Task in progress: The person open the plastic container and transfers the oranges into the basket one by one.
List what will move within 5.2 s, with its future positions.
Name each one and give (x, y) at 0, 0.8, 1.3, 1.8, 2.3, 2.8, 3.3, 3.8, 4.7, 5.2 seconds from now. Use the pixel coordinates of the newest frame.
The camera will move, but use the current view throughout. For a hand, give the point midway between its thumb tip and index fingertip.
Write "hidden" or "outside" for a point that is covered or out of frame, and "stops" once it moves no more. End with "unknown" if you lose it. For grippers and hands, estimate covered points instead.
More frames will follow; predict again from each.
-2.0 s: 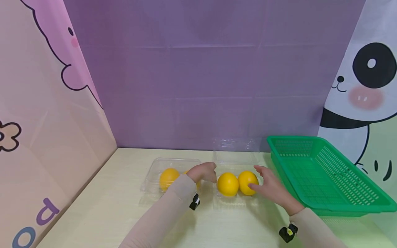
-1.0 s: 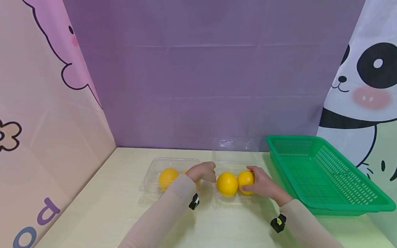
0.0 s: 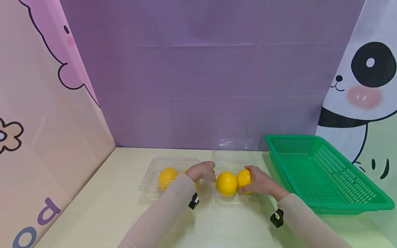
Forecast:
yellow-orange fruit: (246, 180) (246, 175) (249, 169) (253, 165) (255, 158) (260, 154) (264, 150) (269, 148) (277, 146) (281, 145)
right hand: (235, 177) (237, 172) (240, 167) (244, 161) (247, 155) (250, 151) (255, 148) (259, 145) (268, 142) (272, 142)

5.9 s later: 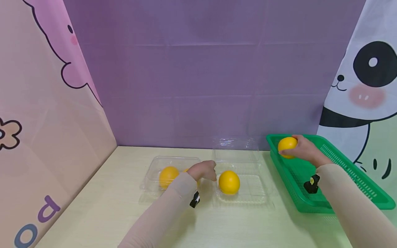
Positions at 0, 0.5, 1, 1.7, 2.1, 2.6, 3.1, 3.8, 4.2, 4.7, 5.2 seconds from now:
yellow-orange fruit: (288, 147) (289, 149) (290, 163) stops
right hand: (278, 143) (279, 145) (279, 147) (280, 146) (278, 145) (275, 143) (269, 143) (255, 146) (248, 150) (242, 153) (236, 159)

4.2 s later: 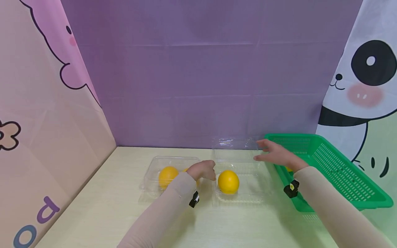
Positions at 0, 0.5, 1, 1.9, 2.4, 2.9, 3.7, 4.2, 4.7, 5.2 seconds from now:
right hand: (247, 149) (241, 152) (235, 158) (226, 169) (223, 173) (221, 176) (220, 178) (220, 177) (220, 174) (223, 172)

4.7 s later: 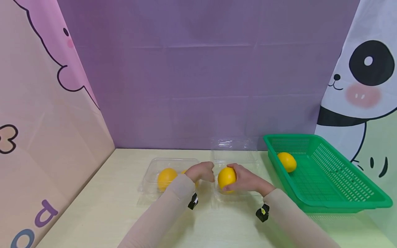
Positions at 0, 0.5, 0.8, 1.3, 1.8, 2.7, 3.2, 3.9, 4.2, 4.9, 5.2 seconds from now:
yellow-orange fruit: (228, 179) (230, 176) (231, 174) (234, 169) (237, 166) (248, 160) (253, 157) (261, 155) (267, 155) (278, 153) (282, 153)
right hand: (219, 176) (222, 173) (223, 171) (226, 166) (229, 163) (239, 157) (244, 154) (252, 151) (257, 150) (267, 149) (271, 149)

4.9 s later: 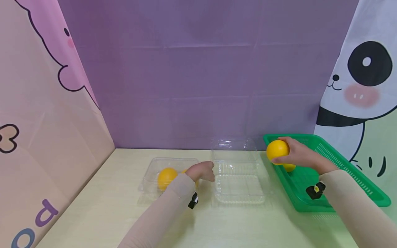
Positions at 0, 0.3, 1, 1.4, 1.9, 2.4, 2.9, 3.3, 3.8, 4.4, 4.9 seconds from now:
yellow-orange fruit: (277, 152) (281, 152) (287, 155) (290, 156) (317, 186) stops
left hand: (208, 171) (208, 171) (208, 171) (208, 171) (207, 171) (207, 172) (209, 172) (209, 172) (210, 171) (210, 167) (209, 161)
right hand: (267, 149) (271, 149) (278, 150) (280, 152) (282, 154) (280, 153) (277, 151) (273, 149) (267, 148) (261, 150) (251, 152)

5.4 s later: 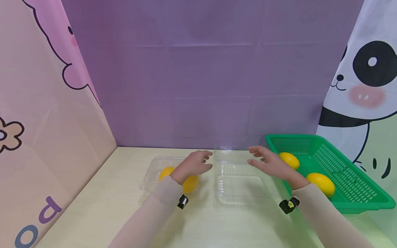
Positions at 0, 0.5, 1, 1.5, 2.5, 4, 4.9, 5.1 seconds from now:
left hand: (207, 159) (202, 159) (195, 159) (189, 160) (173, 163) (148, 167) stops
right hand: (241, 154) (228, 158) (214, 164) (207, 167) (196, 174) (191, 179) stops

